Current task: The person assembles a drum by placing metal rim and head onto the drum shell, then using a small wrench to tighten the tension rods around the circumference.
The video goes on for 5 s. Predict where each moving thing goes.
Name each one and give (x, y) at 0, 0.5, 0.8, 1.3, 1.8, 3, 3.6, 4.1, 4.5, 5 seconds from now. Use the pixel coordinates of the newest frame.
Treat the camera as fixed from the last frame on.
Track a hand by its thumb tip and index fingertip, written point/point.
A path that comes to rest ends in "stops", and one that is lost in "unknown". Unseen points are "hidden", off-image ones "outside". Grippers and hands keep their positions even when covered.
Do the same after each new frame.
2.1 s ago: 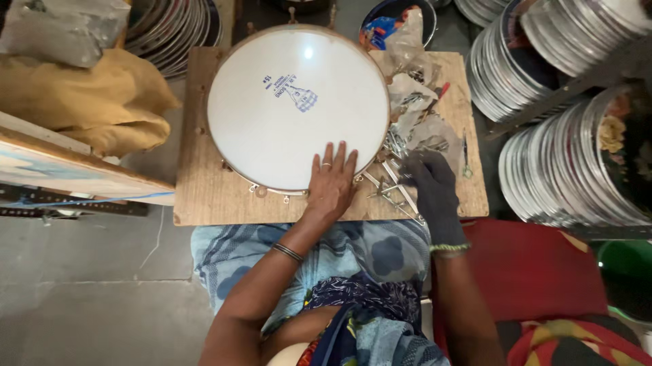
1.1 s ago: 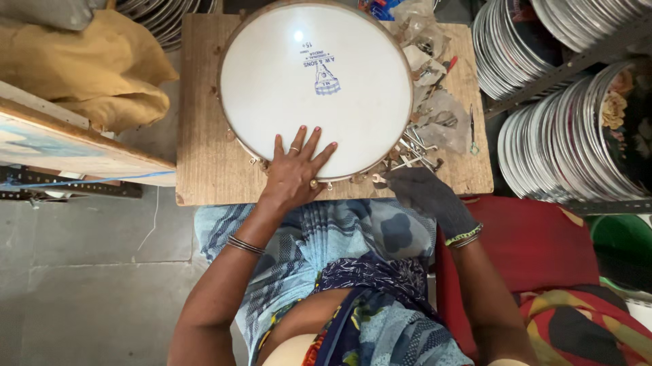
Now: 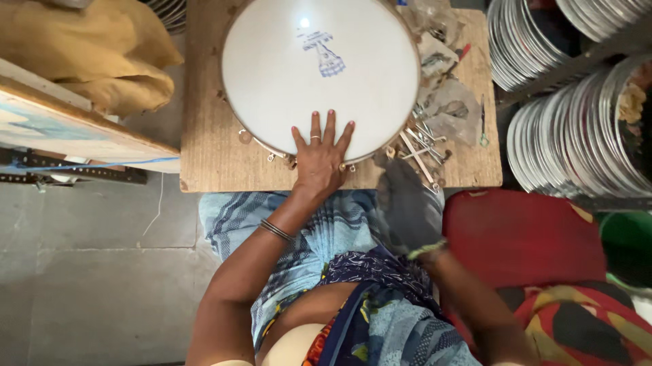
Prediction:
small metal wrench: (390, 160) (406, 169) (406, 154) (402, 150) (383, 173) (398, 160) (380, 180) (398, 160) (391, 162) (359, 196)
left hand: (345, 169)/(350, 123) (347, 166)/(354, 122) (348, 166)/(356, 123) (353, 166)/(361, 124) (351, 162)/(358, 119) (344, 175)/(361, 133) (349, 167)/(357, 126) (347, 169)/(358, 130) (345, 170)/(358, 132) (343, 167)/(357, 126)
right hand: (384, 175)/(375, 168) (409, 185)/(404, 174) (416, 156)/(408, 161) (403, 157)/(398, 161) (375, 179)/(377, 164) (402, 163)/(395, 175) (373, 190)/(374, 176) (402, 161)/(397, 169) (388, 165)/(382, 174) (363, 216)/(355, 202)

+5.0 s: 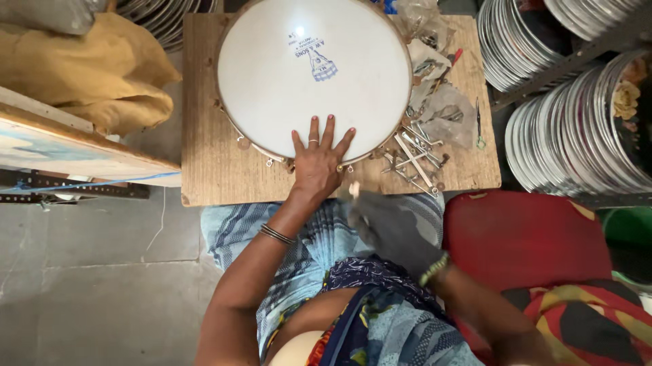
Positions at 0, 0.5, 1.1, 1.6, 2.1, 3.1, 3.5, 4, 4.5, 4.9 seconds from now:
white-headed drum: (314, 77) (320, 82) (326, 82) (316, 80) (335, 78) (326, 83) stops
small metal wrench: (358, 198) (386, 169) (382, 167) (361, 186) (435, 172) (417, 151) (403, 157) (422, 157) (409, 154) (398, 158)
left hand: (341, 170)/(352, 129) (334, 171)/(347, 135) (333, 175)/(353, 137) (334, 169)/(346, 130) (362, 181)/(353, 127) (369, 168)/(371, 126) (366, 166)/(369, 124) (360, 171)/(368, 130) (352, 173)/(371, 133) (348, 174)/(369, 135)
right hand: (362, 218)/(354, 204) (392, 172)/(381, 176) (379, 178)/(372, 176) (357, 203)/(351, 188) (441, 178)/(428, 172) (417, 156)/(404, 158) (405, 160)/(393, 156) (427, 161)/(416, 170) (419, 154)/(407, 163) (392, 161)/(378, 166)

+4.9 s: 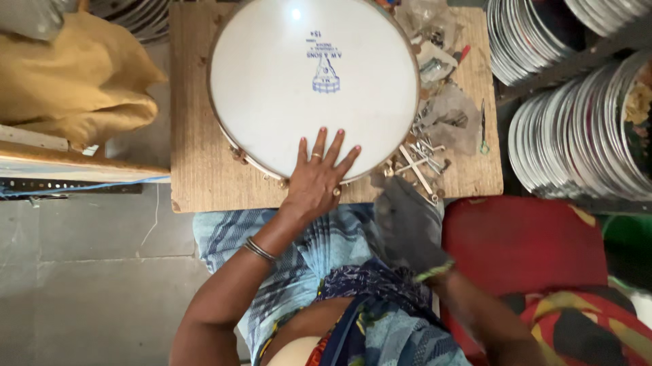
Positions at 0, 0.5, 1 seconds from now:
small metal wrench: (390, 176) (371, 212) (397, 177)
right hand: (383, 180)/(368, 182) (378, 222)/(367, 205) (406, 181)/(396, 181)

